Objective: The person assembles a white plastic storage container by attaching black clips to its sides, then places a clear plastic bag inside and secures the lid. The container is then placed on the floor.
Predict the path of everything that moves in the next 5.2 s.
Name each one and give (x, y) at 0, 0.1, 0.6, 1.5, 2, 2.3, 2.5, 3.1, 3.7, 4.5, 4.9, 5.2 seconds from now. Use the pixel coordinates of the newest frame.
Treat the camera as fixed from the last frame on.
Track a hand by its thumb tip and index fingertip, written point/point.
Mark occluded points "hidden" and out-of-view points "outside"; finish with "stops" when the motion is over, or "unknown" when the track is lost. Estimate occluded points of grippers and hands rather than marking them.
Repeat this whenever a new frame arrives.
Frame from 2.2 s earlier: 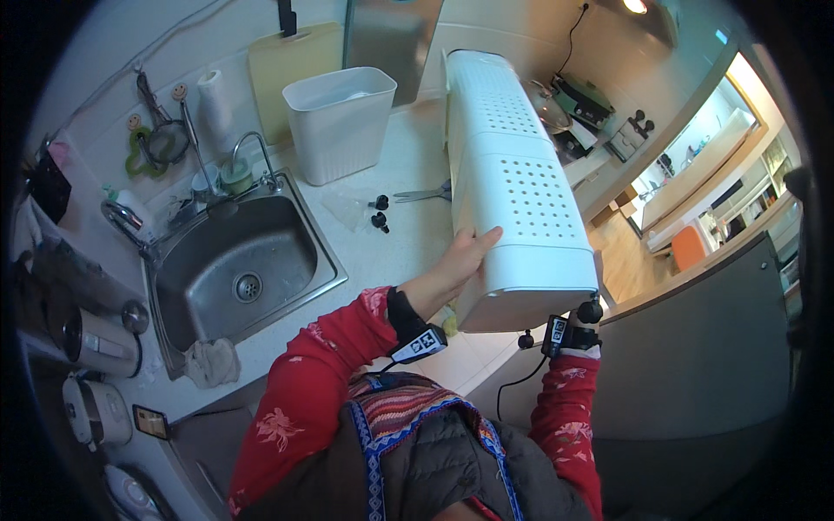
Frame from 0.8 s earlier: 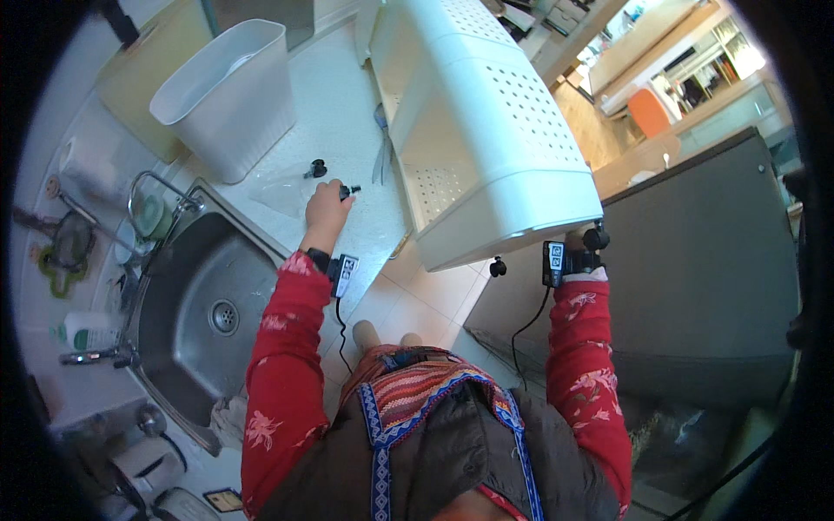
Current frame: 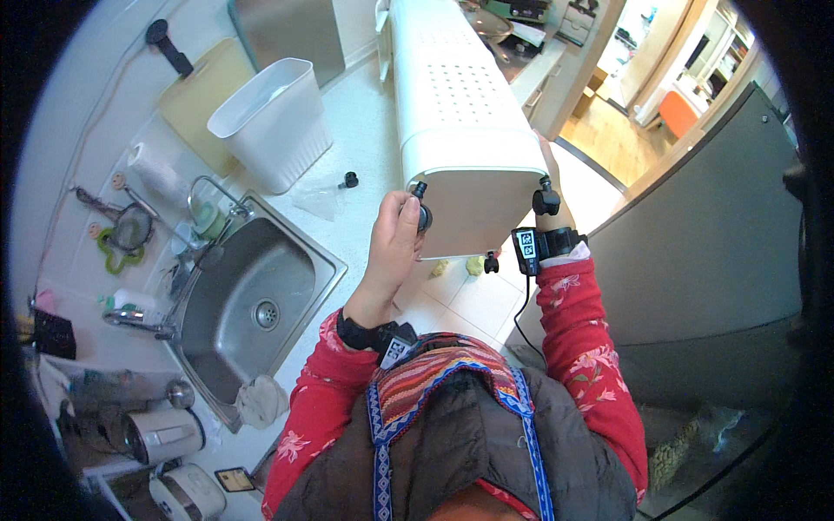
white perforated storage rack: (459, 117) (457, 120) (446, 111) (439, 116) (425, 115) stops
black caster wheel: (422, 212) (415, 204) (393, 188) (382, 219) (388, 224) (387, 215) (379, 219) (390, 220) (375, 218) (380, 207) stops
left hand: (409, 200)/(421, 203) (408, 194)/(415, 199) (408, 179)/(396, 194) (361, 200)/(364, 202) (358, 208)/(362, 207) (358, 203)/(361, 207) (348, 200)/(358, 207) (369, 202)/(388, 212) (371, 198)/(363, 204) (352, 199)/(372, 199) stops
right hand: (531, 133)/(510, 127) (530, 131)/(506, 126) (512, 121)/(490, 128) (380, 148)/(376, 146) (355, 158)/(372, 156) (358, 157)/(370, 155) (358, 157)/(372, 155) (357, 158)/(374, 155) (355, 159)/(370, 155) (357, 151)/(373, 148) stops

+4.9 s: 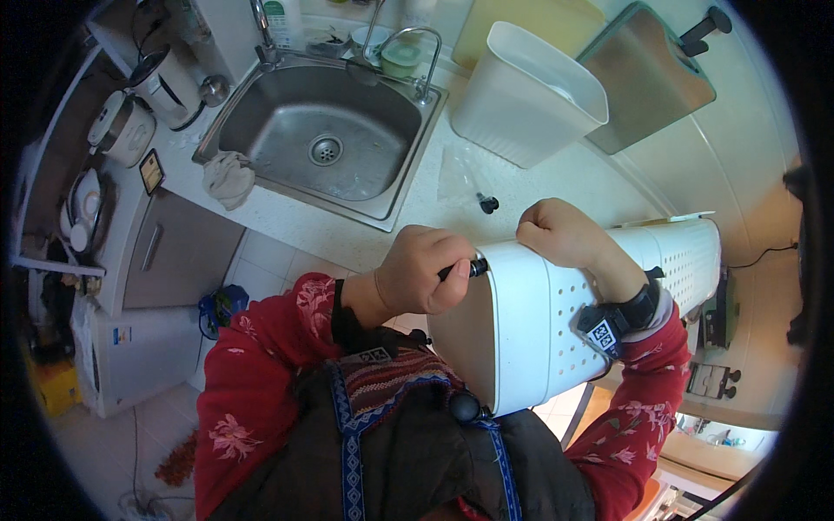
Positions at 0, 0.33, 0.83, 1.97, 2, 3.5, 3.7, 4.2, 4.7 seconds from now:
black caster wheel: (467, 270) (472, 264) (468, 247) (469, 239) (469, 238) (477, 253) (487, 280) (475, 312) (454, 276)
left hand: (466, 260)/(464, 260) (464, 254)/(468, 262) (474, 252)/(470, 258) (470, 237)/(472, 254) (466, 237)/(471, 259) (475, 275)/(480, 239) (476, 291)/(486, 245) (488, 294)/(491, 261) (466, 252)/(478, 252)
right hand: (523, 232)/(530, 241) (522, 229)/(531, 238) (519, 224)/(527, 233) (519, 221)/(528, 226) (520, 219)/(528, 225) (531, 225)/(540, 237) (536, 230)/(547, 243) (538, 235)/(551, 247) (528, 219)/(540, 234)

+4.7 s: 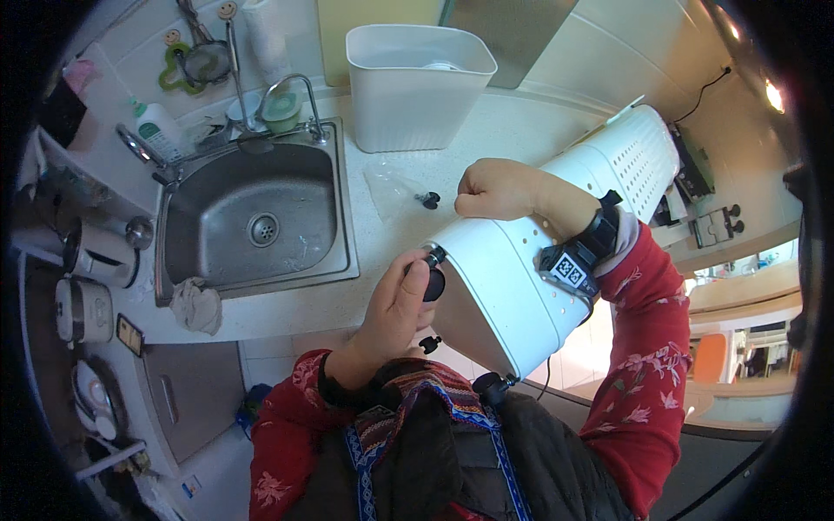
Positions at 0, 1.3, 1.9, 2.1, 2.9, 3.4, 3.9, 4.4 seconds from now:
white perforated storage rack: (541, 241) (532, 233) (523, 251) (518, 255) (508, 253) (512, 251) (551, 247) (568, 226)
black caster wheel: (431, 279) (496, 314) (518, 296) (535, 277) (531, 279) (520, 286) (451, 290) (430, 276)
black caster wheel: (430, 199) (426, 194) (384, 261) (393, 292) (414, 291) (411, 289) (399, 293) (398, 300)
left hand: (422, 270)/(434, 262) (428, 211)/(440, 195) (385, 260)/(387, 249) (391, 286)/(393, 281) (404, 280)/(411, 288) (411, 288)/(409, 288) (410, 290)/(408, 287) (408, 287)/(414, 278)
right hand: (462, 206)/(481, 209) (495, 226)/(514, 224) (497, 223)/(519, 219) (498, 218)/(520, 217) (491, 230)/(519, 221) (482, 225)/(517, 225) (646, 236)/(642, 216) (611, 255)/(628, 240)

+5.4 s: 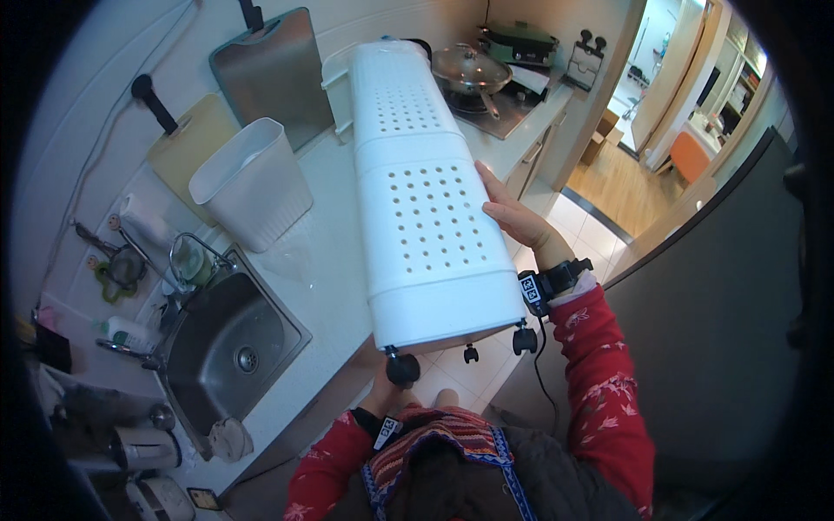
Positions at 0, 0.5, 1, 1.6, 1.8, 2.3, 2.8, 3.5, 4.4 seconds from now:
white perforated storage rack: (424, 202) (438, 230) (438, 230) (434, 236) (429, 231) (419, 236) (421, 226) (418, 225) (443, 226)
black caster wheel: (401, 369) (421, 361) (421, 361) (415, 366) (426, 364) (387, 366) (389, 360) (402, 357) (454, 355)
black caster wheel: (390, 358) (406, 370) (409, 364) (403, 367) (406, 366) (415, 369) (415, 365) (413, 363) (431, 362)
left hand: (407, 364)/(411, 357) (404, 362)/(416, 357) (406, 357)/(416, 355) (393, 323)/(400, 311) (395, 337)/(402, 325) (355, 340)/(363, 321) (370, 329)/(377, 309) (380, 331)/(387, 308) (407, 347)/(415, 335)
right hand: (487, 203)/(474, 167) (508, 339)/(498, 340) (405, 364)/(412, 358) (413, 359)/(408, 356) (417, 363)/(411, 360) (416, 361)/(420, 362) (418, 357)/(423, 358) (421, 359)/(426, 357) (427, 355)/(431, 362)

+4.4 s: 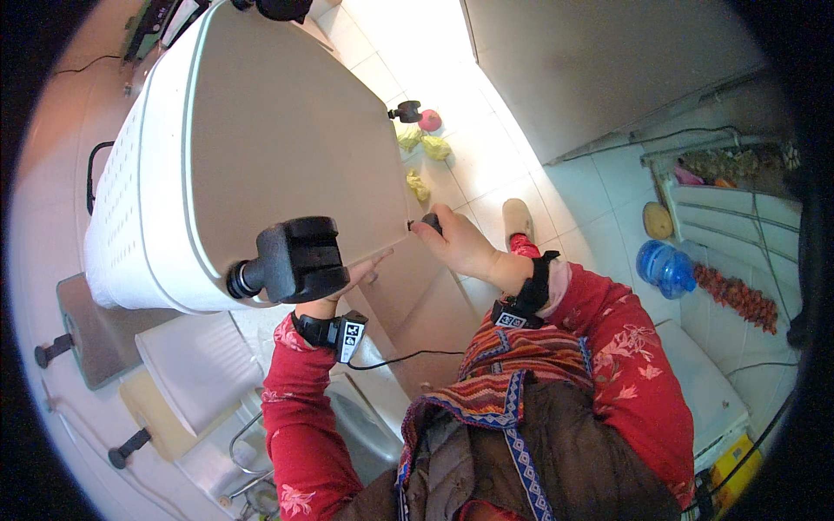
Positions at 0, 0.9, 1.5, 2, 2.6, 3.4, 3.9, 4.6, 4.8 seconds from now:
white perforated storage rack: (215, 169) (211, 195) (197, 200) (200, 214) (198, 219) (203, 216) (201, 218) (167, 257) (120, 274)
black caster wheel: (297, 262) (344, 269) (329, 230) (335, 239) (397, 245) (353, 287) (352, 274) (335, 205) (396, 144)
black caster wheel: (427, 225) (386, 244) (369, 251) (361, 256) (357, 252) (352, 247) (349, 244) (331, 336) (192, 425)
left hand: (388, 254)/(377, 235) (372, 258)/(369, 245) (379, 256)/(373, 238) (376, 257)/(369, 240) (379, 263)/(374, 248) (373, 265)/(371, 251) (369, 263)/(366, 251) (365, 272)/(356, 250) (340, 278)/(319, 249)
right hand: (411, 229)/(430, 223) (409, 225)/(409, 240) (399, 217)/(410, 239) (413, 241)/(407, 218) (401, 235)/(408, 225) (403, 219)/(399, 225) (402, 210)/(395, 226) (400, 207)/(409, 232) (424, 159)/(436, 171)

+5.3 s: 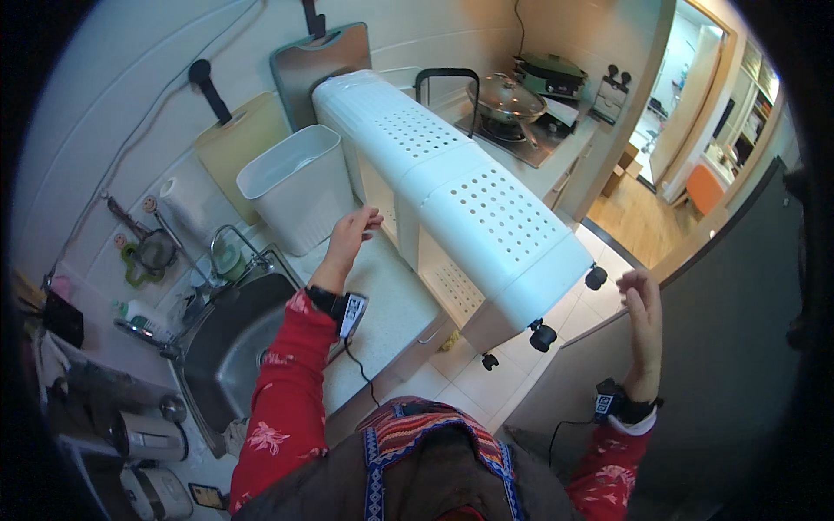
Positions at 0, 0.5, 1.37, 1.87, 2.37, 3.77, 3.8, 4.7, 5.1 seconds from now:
white perforated storage rack: (450, 208) (430, 194) (419, 167) (430, 186) (465, 190) (503, 310) (504, 317) (525, 398) (498, 422)
black caster wheel: (542, 336) (546, 340) (543, 367) (543, 400) hidden hidden hidden hidden hidden
black caster wheel: (490, 361) (459, 339) (427, 308) hidden hidden hidden hidden hidden hidden
left hand: (368, 209)/(379, 214) (365, 140)/(386, 138) (377, 116)/(395, 122) (446, 131)/(453, 136) (524, 202)/(517, 199) (537, 419)/(541, 404) (534, 425)/(538, 410) (460, 464)/(467, 461) (441, 473)/(445, 474)
right hand: (627, 292)/(624, 279) (525, 237)/(543, 205) (550, 264)/(561, 234) (572, 288)/(565, 263) (586, 260)/(560, 269) (569, 236)/(596, 206) (575, 254)/(601, 224) (481, 463)/(488, 466) (463, 488)/(467, 490)

